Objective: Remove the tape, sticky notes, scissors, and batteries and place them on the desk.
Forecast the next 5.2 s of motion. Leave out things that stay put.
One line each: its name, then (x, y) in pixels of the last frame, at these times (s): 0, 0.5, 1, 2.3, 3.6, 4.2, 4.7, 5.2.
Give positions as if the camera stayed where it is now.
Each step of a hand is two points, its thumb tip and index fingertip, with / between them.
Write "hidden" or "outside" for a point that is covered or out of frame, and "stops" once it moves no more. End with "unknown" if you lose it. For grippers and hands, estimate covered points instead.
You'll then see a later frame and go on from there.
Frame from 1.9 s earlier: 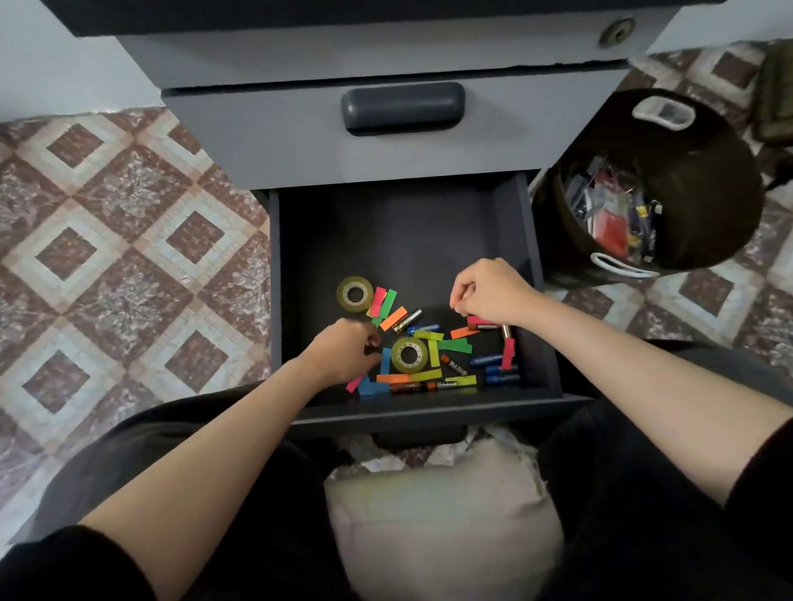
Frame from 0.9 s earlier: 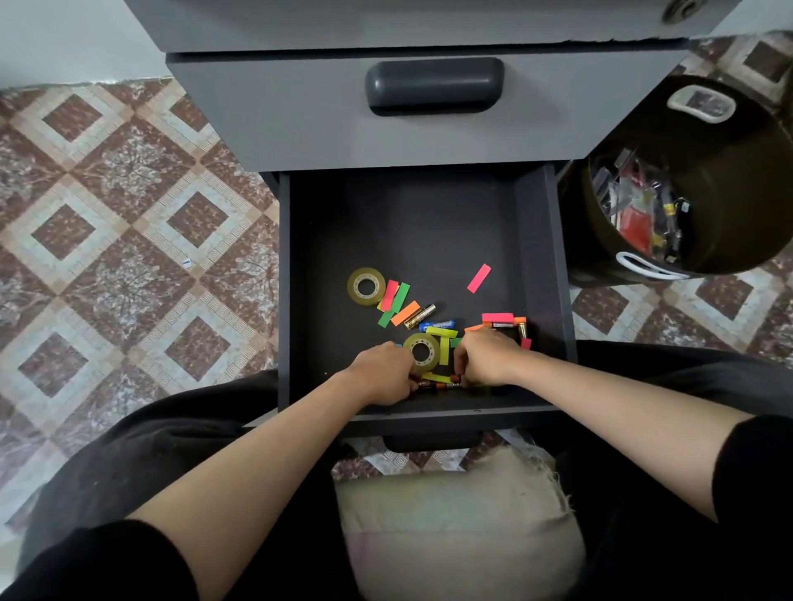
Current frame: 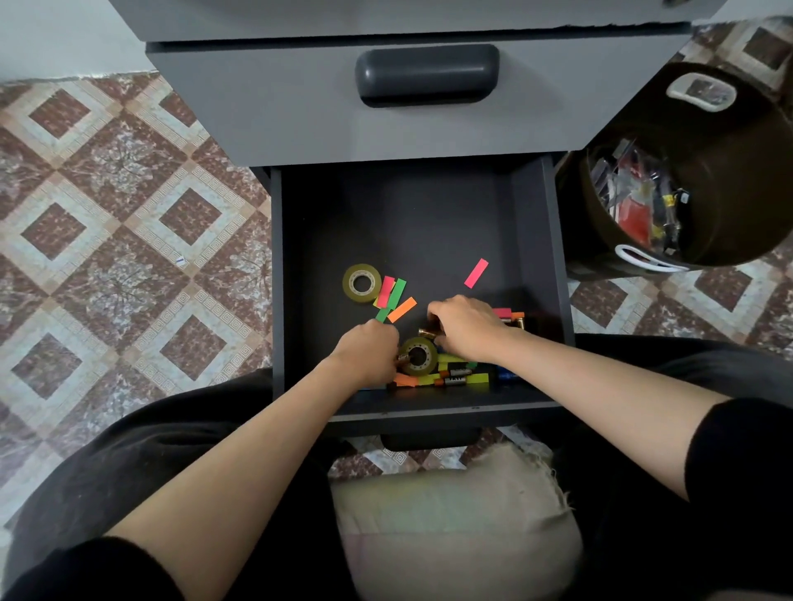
silver and gold battery: (429, 333) (430, 342) (427, 315) outside outside outside outside outside
black and copper battery: hidden (406, 323) (376, 292) outside outside stops
left hand: (390, 357)/(389, 351) (406, 333)/(401, 319) (385, 308)/(370, 286) outside outside outside outside (367, 299)/(372, 310)
right hand: (442, 333)/(429, 313) (444, 354)/(439, 341) (434, 332)/(409, 290) outside outside outside outside (493, 262)/(485, 271)

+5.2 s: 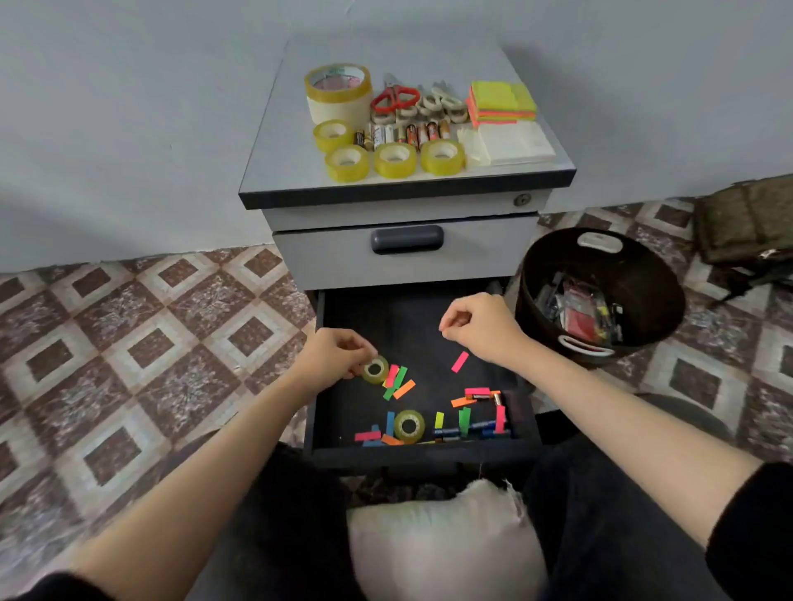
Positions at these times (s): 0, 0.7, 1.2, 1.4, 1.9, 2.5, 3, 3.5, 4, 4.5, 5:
blue battery: (446, 431) (446, 431) (448, 430) (448, 432) (429, 396) (432, 330) (423, 231) (388, 163) (380, 148) (352, 123) (354, 124)
blue battery: (482, 425) (482, 425) (468, 412) (463, 407) (448, 394) (463, 328) (477, 217) (474, 106) (453, 130) stops
left hand: (371, 349)/(374, 354) (406, 398)/(407, 399) (444, 429)/(443, 416) (442, 432)/(438, 422) (427, 404)/(422, 402) (440, 336)/(434, 319) (430, 236)/(426, 210) (395, 167)/(386, 146) (387, 151)/(380, 129) (358, 127)/(350, 107) (356, 127)/(350, 113)
right hand: (445, 328)/(441, 332) (478, 399)/(473, 405) (481, 414)/(478, 411) (480, 415)/(478, 414) (443, 397)/(444, 391) (457, 325)/(454, 312) (469, 210)/(468, 198) (468, 102)/(476, 91) (450, 125)/(450, 123) (452, 124)/(450, 122) (448, 113)/(443, 109)

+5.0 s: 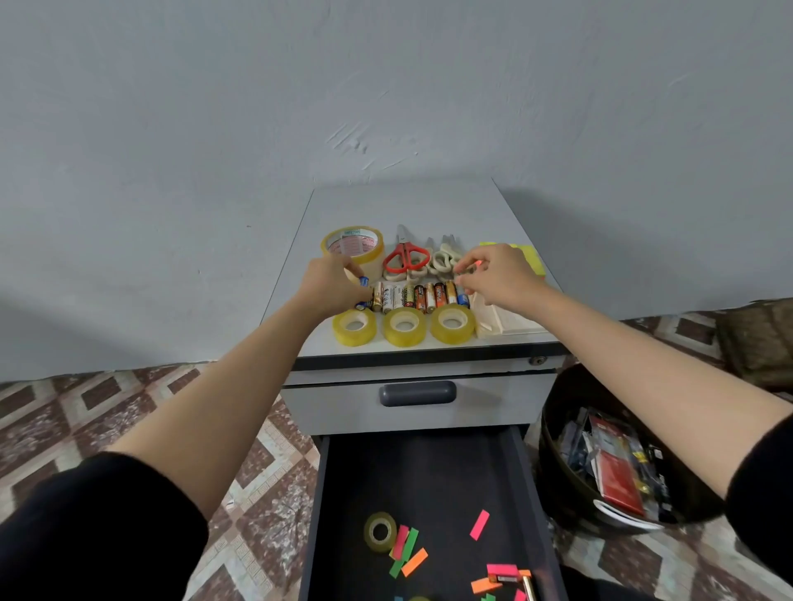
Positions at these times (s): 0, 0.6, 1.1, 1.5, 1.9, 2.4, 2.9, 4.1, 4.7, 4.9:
gold battery: (528, 589) (528, 589) (528, 589) (528, 589) (528, 589) (528, 589) outside outside stops
slim black and orange battery: (504, 579) (504, 579) (504, 579) (504, 579) (504, 579) (504, 579) (504, 579) hidden hidden outside
left hand: (368, 293)/(362, 277) (370, 285)/(363, 276) (373, 330)/(374, 340) (388, 491)/(385, 506) (397, 546)/(400, 556) (414, 557)/(413, 562) (430, 581)/(429, 579) (423, 591)/(417, 581) (420, 600)/(414, 586) outside/(415, 586)
right hand: (458, 280)/(452, 275) (453, 283)/(458, 297) (454, 334)/(457, 339) (454, 477)/(455, 484) (463, 543)/(462, 551) (487, 561)/(491, 562) outside outside outside/(487, 600) outside

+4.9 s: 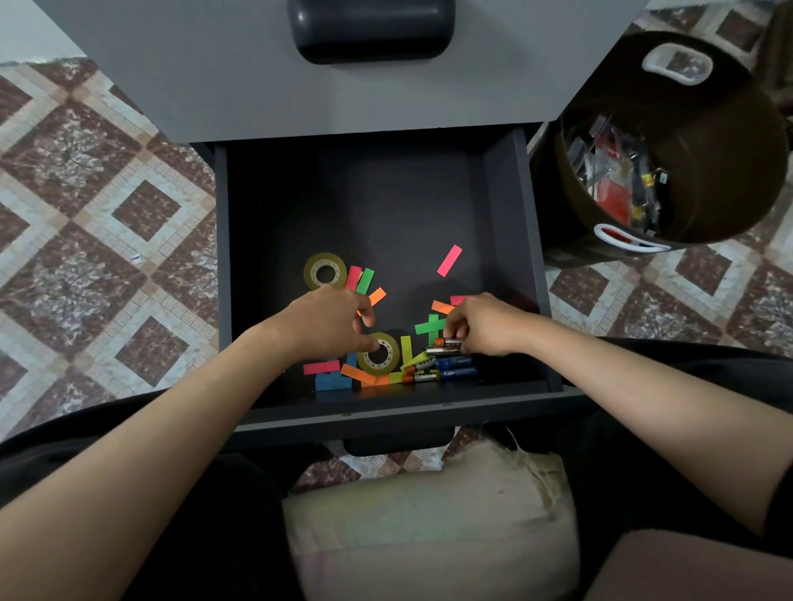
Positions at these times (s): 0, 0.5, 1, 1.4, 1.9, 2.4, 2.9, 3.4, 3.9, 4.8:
gold battery: (444, 351) (444, 351) (444, 351) (444, 351) (444, 351) (444, 351) (437, 349) (425, 315) (389, 288) hidden
blue battery: (455, 362) (449, 363) (448, 332) (458, 309) (456, 315) (454, 316) (454, 319) (451, 300) (435, 280) hidden
slim black and orange battery: (450, 342) (422, 333) stops
left hand: (380, 339)/(373, 324) (380, 339)/(373, 325) (391, 324)/(395, 317) (424, 343)/(423, 321) (423, 348)/(425, 322) (423, 347)/(427, 334) (423, 347)/(428, 311) (406, 317)/(404, 307) (372, 279)/(366, 269) unknown
right hand: (461, 343)/(445, 340) (456, 365)/(449, 357) (452, 336)/(442, 329) (458, 310)/(448, 299) (461, 315)/(448, 304) (457, 318)/(445, 308) (453, 320)/(442, 309) (447, 299)/(436, 290) (441, 280)/(422, 267) unknown

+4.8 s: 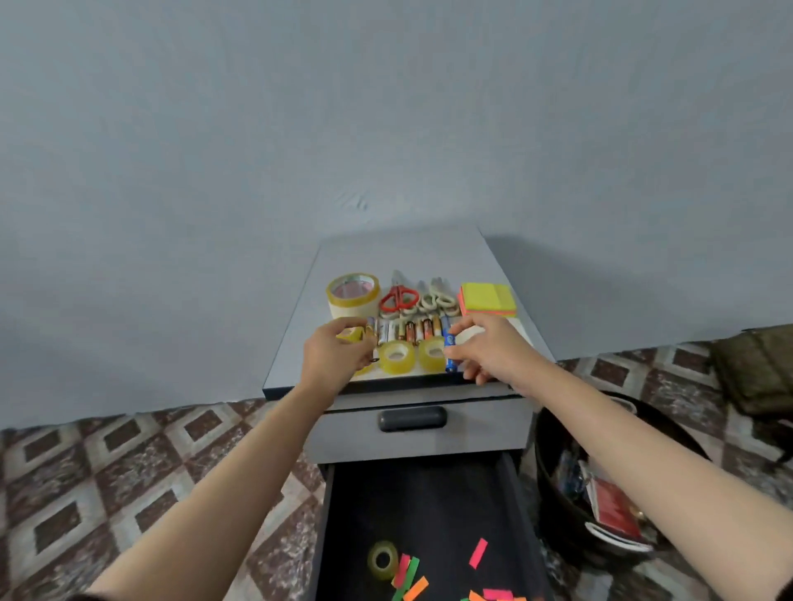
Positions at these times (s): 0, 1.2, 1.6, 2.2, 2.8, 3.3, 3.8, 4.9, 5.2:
gold battery: (370, 341) (377, 325) stops
blue battery: (450, 352) (399, 320) (385, 327) stops
left hand: (370, 341)/(368, 324) (352, 313)/(352, 316) (335, 321)/(334, 327) (351, 401)/(353, 410) (410, 586)/(411, 592) outside outside outside outside
right hand: (443, 351)/(449, 336) (388, 318)/(394, 308) (380, 324)/(388, 324) (405, 377)/(403, 383) (456, 592)/(453, 598) outside outside outside outside

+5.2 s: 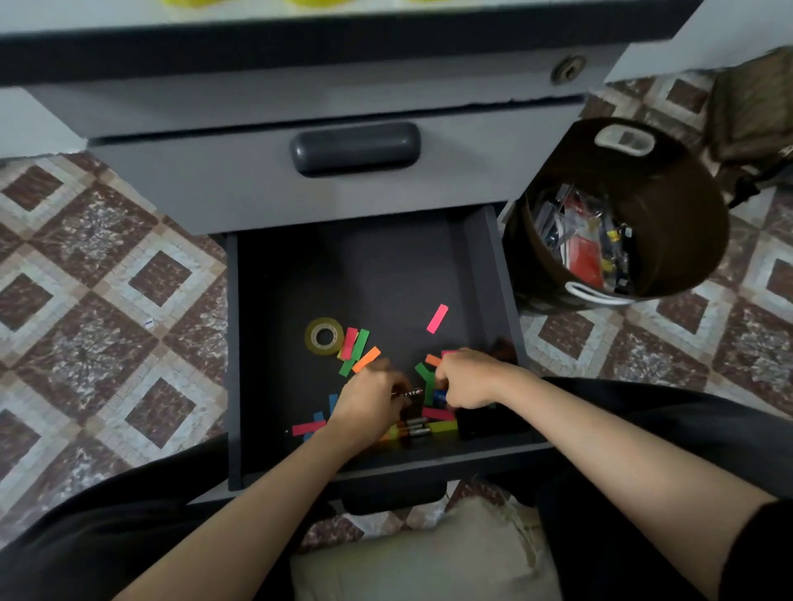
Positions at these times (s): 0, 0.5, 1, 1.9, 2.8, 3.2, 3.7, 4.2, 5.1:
blue battery: (444, 399) (432, 330) (479, 96) outside outside outside hidden hidden hidden
slim black and orange battery: (408, 393) (355, 349) (196, 18) outside outside outside hidden hidden hidden
black battery with orange end: (414, 423) (414, 423) (414, 423) (414, 423) (414, 423) (414, 423) (414, 423) (410, 425) (432, 363)
left hand: (406, 391)/(409, 379) (359, 361)/(353, 342) (212, 47)/outside outside outside (331, 310)/(323, 330) (379, 401)/(384, 400) (377, 386)/(384, 386) (411, 420)/(419, 418)
right hand: (453, 391)/(451, 395) (428, 332)/(412, 322) (457, 100)/(468, 43) outside outside (426, 301)/(423, 314) (419, 400)/(410, 400) (422, 417)/(418, 420) (432, 363)/(433, 363)

